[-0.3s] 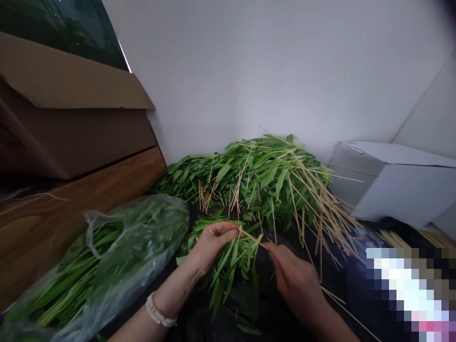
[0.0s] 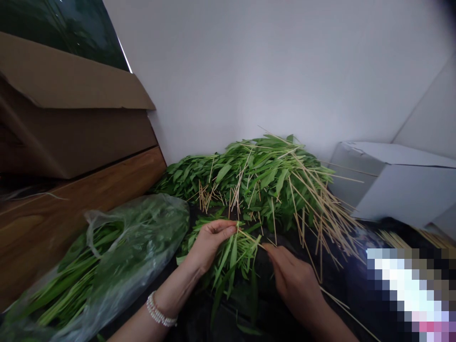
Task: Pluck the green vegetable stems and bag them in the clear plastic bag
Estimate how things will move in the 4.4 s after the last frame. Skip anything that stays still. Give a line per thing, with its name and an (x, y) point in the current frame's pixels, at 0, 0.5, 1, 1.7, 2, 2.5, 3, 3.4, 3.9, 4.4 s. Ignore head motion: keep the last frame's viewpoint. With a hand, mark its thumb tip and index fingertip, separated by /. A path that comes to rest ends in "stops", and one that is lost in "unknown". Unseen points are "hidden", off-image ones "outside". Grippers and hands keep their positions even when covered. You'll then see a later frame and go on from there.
bamboo skewer with greens: (259, 244) (257, 245) (257, 245) (257, 245) (257, 247) (256, 248) (295, 226) (293, 226) (291, 227) (266, 238)
leafy green vegetable stem: (242, 258) (241, 259) (241, 259) (240, 259) (239, 261) (236, 270) (269, 266) (261, 261) (259, 262) (245, 272)
leafy green vegetable stem: (227, 259) (225, 262) (225, 262) (225, 262) (224, 265) (222, 278) (256, 239) (254, 236) (244, 243) (240, 252)
leafy green vegetable stem: hidden hidden hidden hidden hidden hidden hidden hidden (218, 241) (219, 261)
left hand: (238, 229)/(236, 225) (240, 231)/(238, 228) (240, 231)/(237, 227) (240, 230)/(239, 227) (241, 232)/(239, 232) (254, 247)/(253, 243) (245, 237)/(250, 238) (250, 259)/(251, 256) (216, 216)/(219, 210) (237, 227)/(237, 223)
right hand: (277, 259)/(262, 247) (274, 260)/(260, 248) (273, 261)/(259, 248) (271, 260)/(258, 250) (270, 261)/(257, 251) (267, 262)/(255, 251) (300, 239)/(292, 239) (299, 238)/(292, 237) (298, 241)/(289, 238) (280, 252)/(269, 247)

